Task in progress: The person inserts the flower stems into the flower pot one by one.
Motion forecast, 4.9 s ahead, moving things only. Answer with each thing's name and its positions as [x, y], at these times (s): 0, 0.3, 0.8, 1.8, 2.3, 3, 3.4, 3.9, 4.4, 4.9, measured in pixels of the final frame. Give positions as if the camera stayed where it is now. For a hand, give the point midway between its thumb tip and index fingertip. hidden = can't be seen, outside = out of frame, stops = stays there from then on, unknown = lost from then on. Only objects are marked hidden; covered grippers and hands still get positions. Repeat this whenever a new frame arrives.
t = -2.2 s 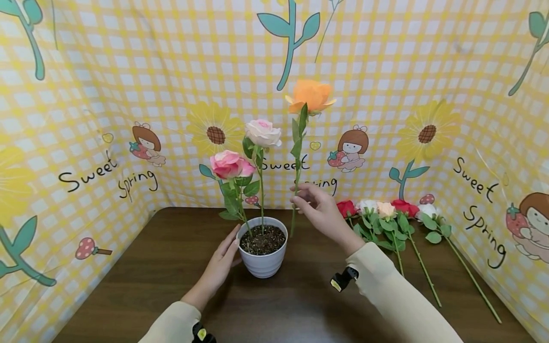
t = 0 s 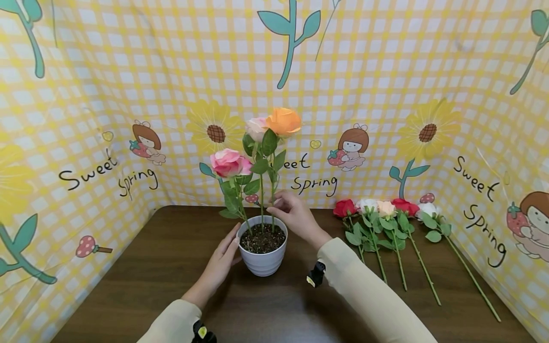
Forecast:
right hand: [261, 205] [260, 207] [262, 207] [260, 212] [259, 214] [257, 214] [258, 216] [260, 216] [258, 215] [263, 211]

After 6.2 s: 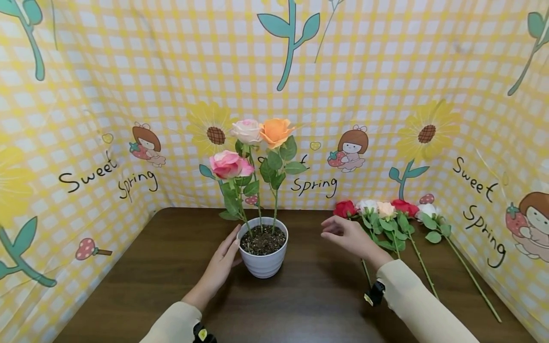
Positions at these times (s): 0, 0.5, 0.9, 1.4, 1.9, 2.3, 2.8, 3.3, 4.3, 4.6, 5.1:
red rose: [353, 232] [353, 232] [353, 232] [355, 237] [353, 237] [352, 232] [354, 217] [354, 203] [338, 185] [330, 177] [308, 171]
right hand: [312, 229] [337, 240] [348, 251] [349, 259] [349, 259] [348, 253] [346, 239] [340, 232] [323, 212] [314, 207] [292, 203]

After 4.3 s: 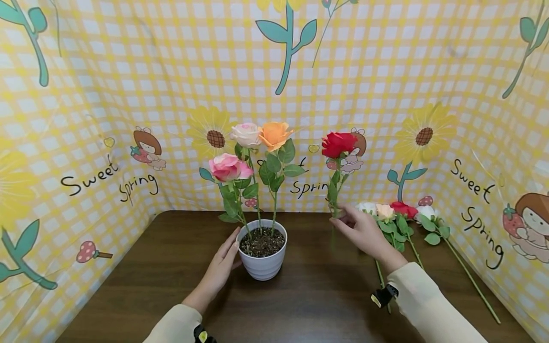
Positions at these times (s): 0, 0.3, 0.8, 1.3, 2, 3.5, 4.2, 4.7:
red rose: [335, 187] [327, 178] [306, 173] [285, 177] [267, 180] [261, 193] stops
right hand: [321, 214] [312, 209] [291, 205] [271, 206] [255, 203] [252, 219] [249, 225] [251, 224]

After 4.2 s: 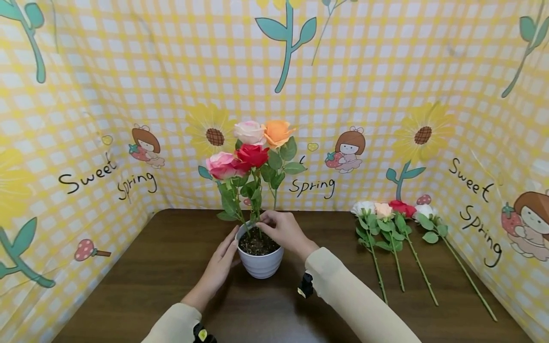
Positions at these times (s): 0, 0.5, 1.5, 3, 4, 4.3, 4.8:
right hand: [248, 223] [250, 222] [253, 220] [328, 234] [362, 251] [361, 254] [362, 256]

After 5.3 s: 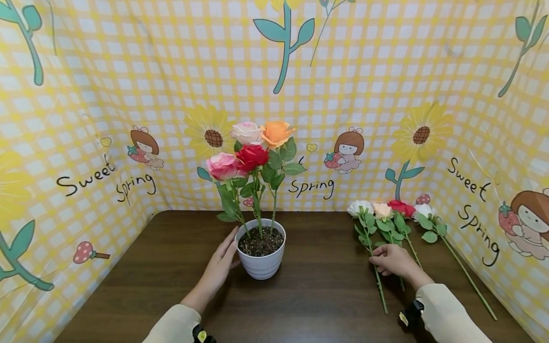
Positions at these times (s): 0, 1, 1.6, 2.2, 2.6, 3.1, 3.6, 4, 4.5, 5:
white rose: [369, 242] [364, 222] [356, 201] [339, 182] [317, 174] [287, 164] [260, 166] [245, 173] [242, 181] [241, 183]
right hand: [361, 256] [356, 239] [347, 225] [326, 212] [306, 209] [275, 202] [249, 202] [237, 203] [235, 206] [235, 210]

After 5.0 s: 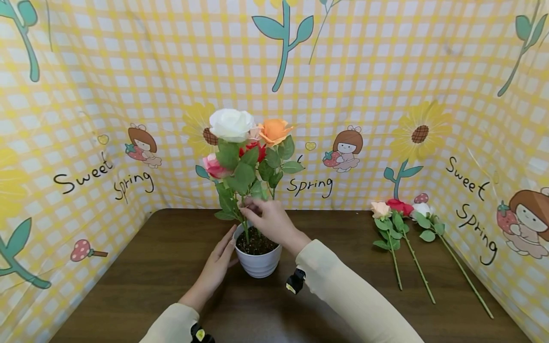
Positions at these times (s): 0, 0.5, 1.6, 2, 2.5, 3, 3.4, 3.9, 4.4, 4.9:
right hand: [233, 208] [235, 215] [234, 219] [234, 220] [235, 222] [234, 223] [233, 222] [237, 222] [254, 224] [281, 232]

